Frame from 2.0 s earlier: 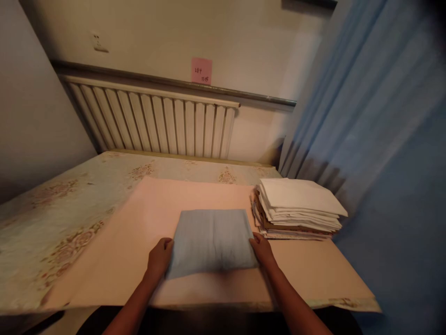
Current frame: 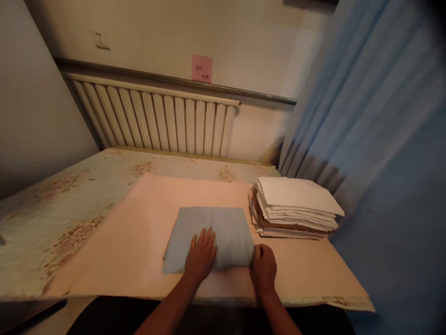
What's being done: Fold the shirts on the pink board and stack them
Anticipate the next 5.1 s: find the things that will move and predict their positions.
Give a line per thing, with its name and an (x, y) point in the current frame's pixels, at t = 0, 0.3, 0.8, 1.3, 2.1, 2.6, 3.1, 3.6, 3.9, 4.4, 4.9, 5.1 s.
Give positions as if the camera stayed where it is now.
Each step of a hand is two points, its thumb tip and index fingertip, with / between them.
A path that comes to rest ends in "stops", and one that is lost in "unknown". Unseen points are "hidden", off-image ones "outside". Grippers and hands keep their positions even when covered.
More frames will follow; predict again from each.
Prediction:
left hand: (213, 247)/(216, 234) (213, 247)/(216, 234) (210, 248)/(212, 233) (195, 248)/(194, 233) (182, 253)/(183, 240) (181, 253)/(182, 241) (180, 253)/(182, 241) (179, 253)/(181, 242) (178, 253)/(180, 243) (175, 254)/(177, 244) (174, 254)/(176, 243) (173, 254)/(172, 243)
right hand: (258, 247)/(255, 250) (231, 245)/(228, 235) (222, 248)/(223, 233) (229, 250)/(230, 236) (234, 255)/(234, 241) (235, 255)/(234, 241) (235, 255)/(234, 242) (238, 247)/(237, 237) (225, 219)/(223, 211) (215, 216)/(213, 212) (215, 219)/(213, 218) (215, 217)/(214, 217)

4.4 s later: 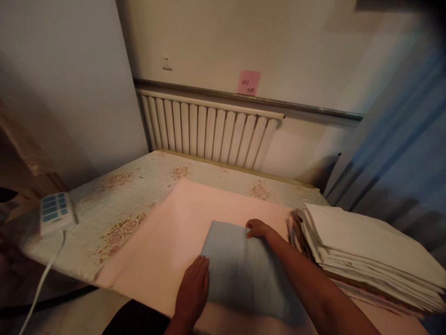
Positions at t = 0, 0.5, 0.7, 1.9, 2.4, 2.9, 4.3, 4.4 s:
light blue shirt: (247, 270) (249, 274) (250, 275) (245, 258) stops
left hand: (207, 273)/(210, 260) (206, 272)/(209, 260) (205, 272)/(205, 258) (203, 271)/(203, 262) (203, 276)/(201, 264) (232, 288)/(236, 274) (229, 292)/(235, 275) (229, 293)/(235, 275)
right hand: (250, 238)/(247, 231) (250, 241)/(248, 239) (253, 240)/(250, 239) (262, 298)/(252, 287) (270, 305)/(260, 289) (274, 304)/(264, 287) (280, 284)/(276, 273) (283, 285)/(278, 273)

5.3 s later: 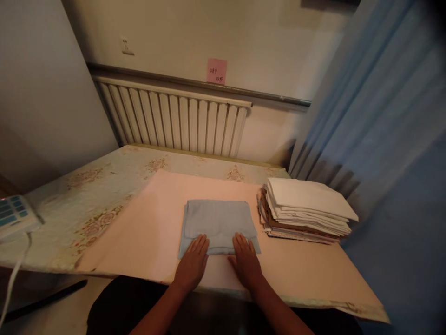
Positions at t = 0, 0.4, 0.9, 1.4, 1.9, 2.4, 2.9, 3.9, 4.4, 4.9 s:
light blue shirt: (218, 226) (218, 226) (218, 226) (218, 226) (219, 226) (228, 239) (210, 254) stops
left hand: (206, 255)/(210, 240) (220, 251)/(222, 238) (222, 246)/(222, 235) (222, 250)/(223, 234) (202, 254)/(203, 240) (169, 247)/(167, 237) (154, 244)/(157, 240) (192, 257)/(193, 242) (175, 273)/(172, 267) (177, 255)/(172, 256)
right hand: (229, 256)/(232, 238) (231, 255)/(235, 238) (232, 254)/(235, 238) (234, 253)/(235, 238) (246, 250)/(237, 240) (227, 276)/(227, 277) (193, 229)/(190, 229) (241, 252)/(237, 240) (254, 243)/(253, 238) (242, 235)/(242, 237)

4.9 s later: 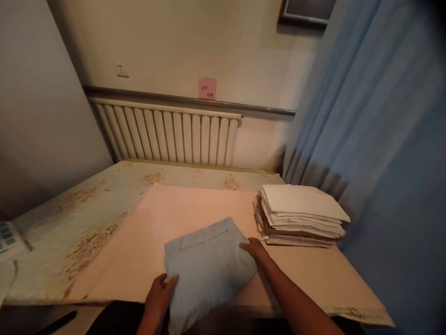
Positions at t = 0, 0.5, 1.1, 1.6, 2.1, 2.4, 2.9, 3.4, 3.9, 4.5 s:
light blue shirt: (209, 268) (212, 243) (299, 183) (298, 197) (302, 198) stops
left hand: (174, 274)/(169, 275) (186, 227)/(186, 222) (272, 171)/(271, 168) unknown
right hand: (241, 246)/(241, 248) (247, 214)/(244, 211) (329, 176)/(327, 172) (328, 196)/(329, 196) (307, 186)/(305, 181) (299, 197)/(299, 190) (303, 202)/(303, 198) (285, 200)/(285, 195) (284, 205)/(284, 197) (296, 187)/(295, 182)

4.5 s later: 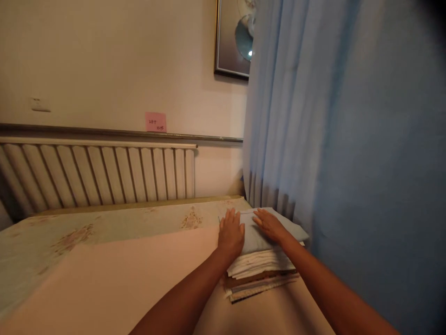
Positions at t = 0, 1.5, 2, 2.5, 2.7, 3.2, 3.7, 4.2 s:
left hand: (241, 225)/(239, 214) outside/(109, 334) outside outside stops
right hand: (254, 219)/(253, 212) outside/(195, 307) outside/(194, 303) stops

